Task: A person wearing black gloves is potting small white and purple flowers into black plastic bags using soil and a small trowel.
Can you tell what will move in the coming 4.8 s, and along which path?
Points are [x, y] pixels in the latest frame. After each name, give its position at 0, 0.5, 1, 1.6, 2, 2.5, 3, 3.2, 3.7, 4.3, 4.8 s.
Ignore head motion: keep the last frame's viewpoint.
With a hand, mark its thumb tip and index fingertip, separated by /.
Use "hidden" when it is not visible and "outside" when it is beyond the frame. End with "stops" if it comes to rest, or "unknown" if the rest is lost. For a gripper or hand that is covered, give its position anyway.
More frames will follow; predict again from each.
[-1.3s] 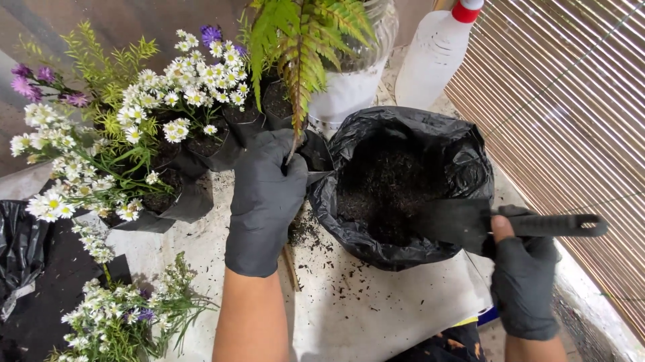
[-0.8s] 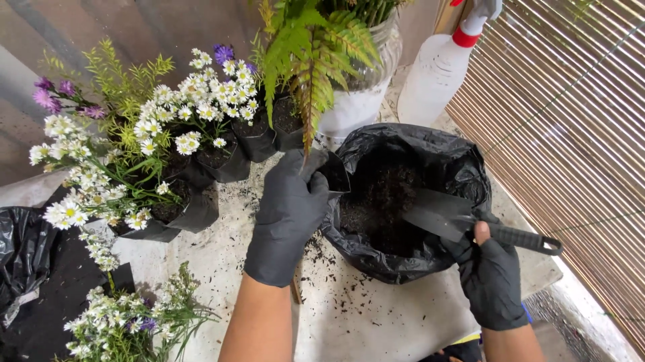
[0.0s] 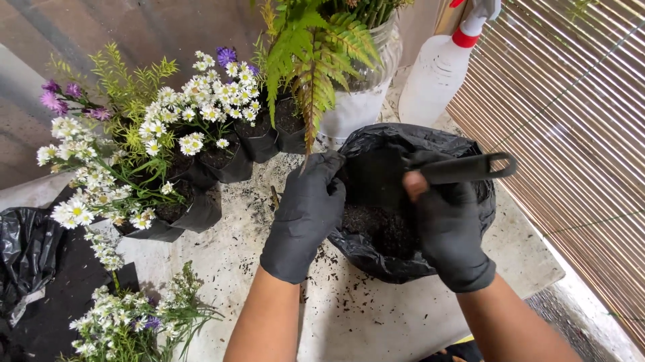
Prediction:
black garden trowel: [415, 175] [486, 198] [472, 209] [476, 192] [388, 155] [508, 233] [483, 226] [466, 214] [484, 210] [380, 171] [466, 193]
small black plastic planting bag: [338, 176] [320, 173] [321, 175] [325, 174] [327, 174] [318, 173] [320, 174] [322, 173] [325, 174] [329, 172] [323, 174]
left hand: [338, 181]/[341, 158] [301, 165]/[306, 158] [308, 166]/[309, 151] [310, 175]/[316, 152] [320, 173]/[334, 151] [303, 173]/[306, 150] [306, 172]/[309, 152] [311, 174]/[310, 152] [324, 174]/[312, 149] [324, 175]/[331, 150] [315, 173]/[312, 156]
right hand: [404, 176]/[411, 170] [472, 193]/[487, 190] [473, 203]/[472, 198] [480, 189]/[476, 184] [380, 159]/[379, 142] [505, 229]/[509, 217] [484, 222]/[482, 213] [466, 206]/[464, 206] [491, 204]/[484, 204] [378, 175]/[376, 169] [455, 188]/[469, 190]

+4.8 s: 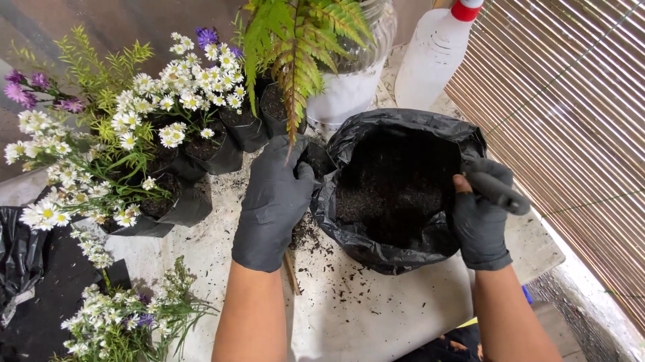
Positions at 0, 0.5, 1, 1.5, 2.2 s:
black garden trowel: [468, 178] [457, 188] [475, 172] [403, 162] [416, 207]
small black plastic planting bag: [316, 161] [320, 162] [321, 161] [310, 162] [286, 184]
left hand: [308, 161]/[305, 142] [313, 157]/[307, 137] [311, 162]/[308, 135] [300, 158]/[305, 138] [288, 190]/[287, 179]
right hand: [455, 172]/[470, 174] [454, 178]/[456, 178] [478, 168]/[475, 163] [411, 180]/[416, 161] [390, 247]/[376, 224]

